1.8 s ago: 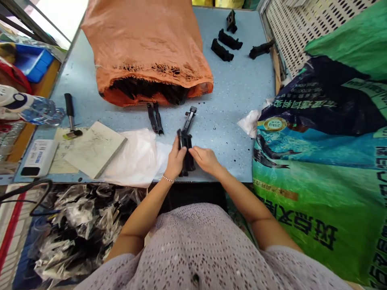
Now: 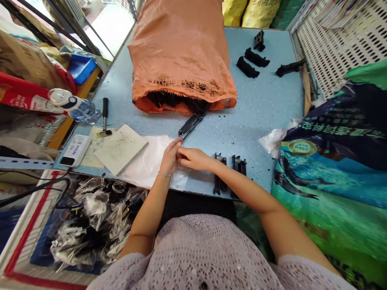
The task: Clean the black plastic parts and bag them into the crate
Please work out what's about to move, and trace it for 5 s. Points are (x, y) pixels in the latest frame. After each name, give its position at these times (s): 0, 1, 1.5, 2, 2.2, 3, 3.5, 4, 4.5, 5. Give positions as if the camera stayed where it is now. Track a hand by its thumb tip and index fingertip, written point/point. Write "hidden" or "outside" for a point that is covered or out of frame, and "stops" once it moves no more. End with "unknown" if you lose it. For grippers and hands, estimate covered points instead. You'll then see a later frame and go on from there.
black plastic part: (191, 125) (198, 161) (206, 165) (218, 163) stops
black plastic part: hidden hidden hidden (184, 141) (191, 155) (200, 169) (203, 169) (208, 168) stops
black plastic part: hidden hidden hidden (207, 120) (207, 120) (207, 117) (200, 160) (189, 164) (199, 171) (196, 185)
left hand: (174, 143)/(175, 140) (194, 150)/(199, 153) (210, 168)/(197, 151) (179, 130)/(185, 135) (188, 141)/(193, 147) (202, 167)/(194, 153) (195, 152)/(199, 150) (185, 153)/(193, 154) (199, 162)/(197, 161) (157, 174)/(164, 163)
right hand: (178, 159)/(177, 158) (204, 148)/(203, 159) (194, 121)/(196, 118) (191, 151)/(196, 157) (189, 133)/(191, 134) (198, 125)/(204, 115) (206, 164)/(203, 156) (182, 183)/(188, 179) (220, 169)/(221, 161) (205, 182)/(196, 171)

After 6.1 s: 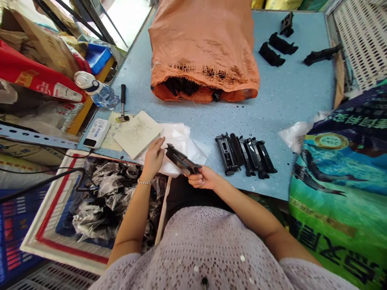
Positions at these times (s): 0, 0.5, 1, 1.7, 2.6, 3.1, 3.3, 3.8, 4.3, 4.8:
black plastic part: (238, 151) (238, 151) (238, 151) (238, 151) (238, 151) (238, 151) (238, 151) (238, 151) (238, 151) (220, 153)
black plastic part: (226, 154) (226, 154) (213, 158) (178, 133) (179, 151) (182, 161) (180, 154) (121, 196) hidden hidden
black plastic part: (182, 160) (171, 162) hidden hidden hidden hidden hidden hidden hidden hidden
small clear plastic bag: (172, 150) (168, 159) hidden hidden hidden hidden hidden hidden hidden hidden
small clear plastic bag: hidden hidden hidden (172, 152) (177, 144) (176, 147) (179, 148) (126, 193) hidden hidden
left hand: (161, 150)/(165, 140) (168, 195)/(175, 185) unknown
right hand: (185, 169)/(185, 177) (181, 182)/(176, 181) (219, 150)/(210, 146) (182, 139)/(179, 138) (180, 157)/(177, 146) (182, 161)/(180, 152) (182, 157)/(186, 147) (177, 177)/(178, 177) (213, 165)/(210, 163) (225, 153)/(219, 145)

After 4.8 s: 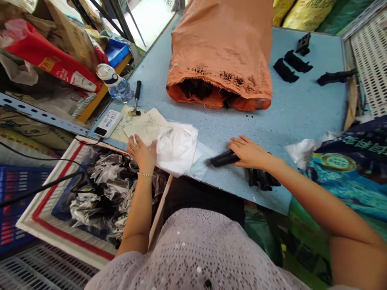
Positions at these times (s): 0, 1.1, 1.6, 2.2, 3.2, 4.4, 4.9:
black plastic part: (258, 176) (258, 176) (258, 176) (258, 176) (250, 165) (185, 153) (123, 182)
black plastic part: (225, 159) (177, 134) (192, 136) (185, 155) hidden hidden hidden
small clear plastic bag: hidden hidden hidden hidden hidden (180, 148) (119, 173)
left hand: (152, 141)/(138, 135) (169, 143)/(165, 143) (162, 148)/(169, 146) (159, 152)/(164, 142) unknown
right hand: (230, 160)/(225, 152) (178, 142)/(179, 140) (194, 147)/(190, 142) (195, 159)/(189, 154) (253, 170)/(256, 167) (186, 159)/(183, 159) (212, 173)/(205, 164)

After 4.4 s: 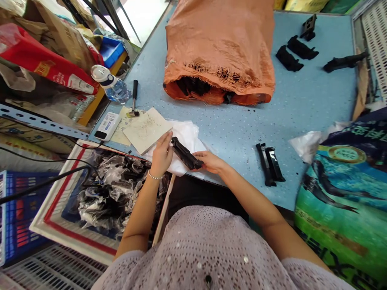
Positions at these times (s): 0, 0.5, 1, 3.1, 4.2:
orange woven sack: (220, 50) (220, 50) (220, 50) (220, 50) (227, 14)
black plastic part: (270, 164) (270, 164) (263, 155) hidden hidden
black plastic part: (186, 153) (126, 185) hidden hidden hidden
small clear plastic bag: (181, 147) (122, 177) hidden hidden hidden
left hand: (168, 148)/(171, 133) (130, 193)/(132, 185) (137, 169)/(133, 174) unknown
right hand: (187, 159)/(185, 158) (215, 172)/(207, 163) (261, 163)/(257, 159) (193, 168)/(192, 167) (236, 58)/(245, 41)

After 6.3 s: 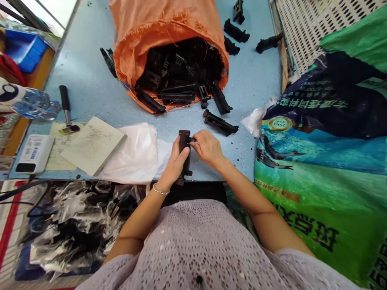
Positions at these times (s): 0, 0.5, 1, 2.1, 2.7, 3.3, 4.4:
black plastic part: (184, 155) (192, 154) (228, 147) stops
black plastic part: (220, 122) (220, 122) (194, 147) (183, 149) (212, 148) stops
black plastic part: (221, 98) (221, 98) (221, 98) (221, 98) (188, 132) (179, 139) (206, 149)
right hand: (189, 140)/(190, 140) (205, 141)/(205, 143) (198, 132)/(199, 136) (191, 142)/(193, 146) (198, 146)/(192, 138) (187, 142)/(189, 147) (179, 151)/(184, 158)

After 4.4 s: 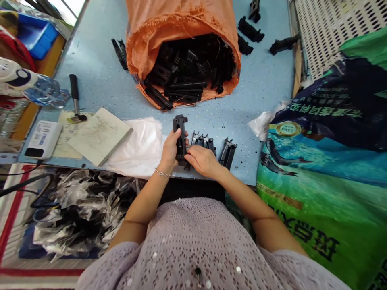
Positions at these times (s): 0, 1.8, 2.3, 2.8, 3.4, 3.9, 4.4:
black plastic part: (180, 139) (198, 149) stops
black plastic part: hidden (181, 150) (178, 148) (197, 139) (186, 147) (181, 145) (176, 144)
small clear plastic bag: hidden hidden hidden (178, 158) (165, 157) (165, 155) (162, 152)
left hand: (177, 128)/(182, 130) (182, 141)/(181, 133) (172, 141)/(164, 130) (168, 152)/(165, 141) (164, 155)/(164, 158) (158, 157)/(152, 157) (152, 159)/(159, 154)
right hand: (184, 149)/(188, 156) (216, 154)/(219, 144) (185, 170)/(188, 146) (190, 154)/(191, 144) (188, 162)/(183, 159) unknown

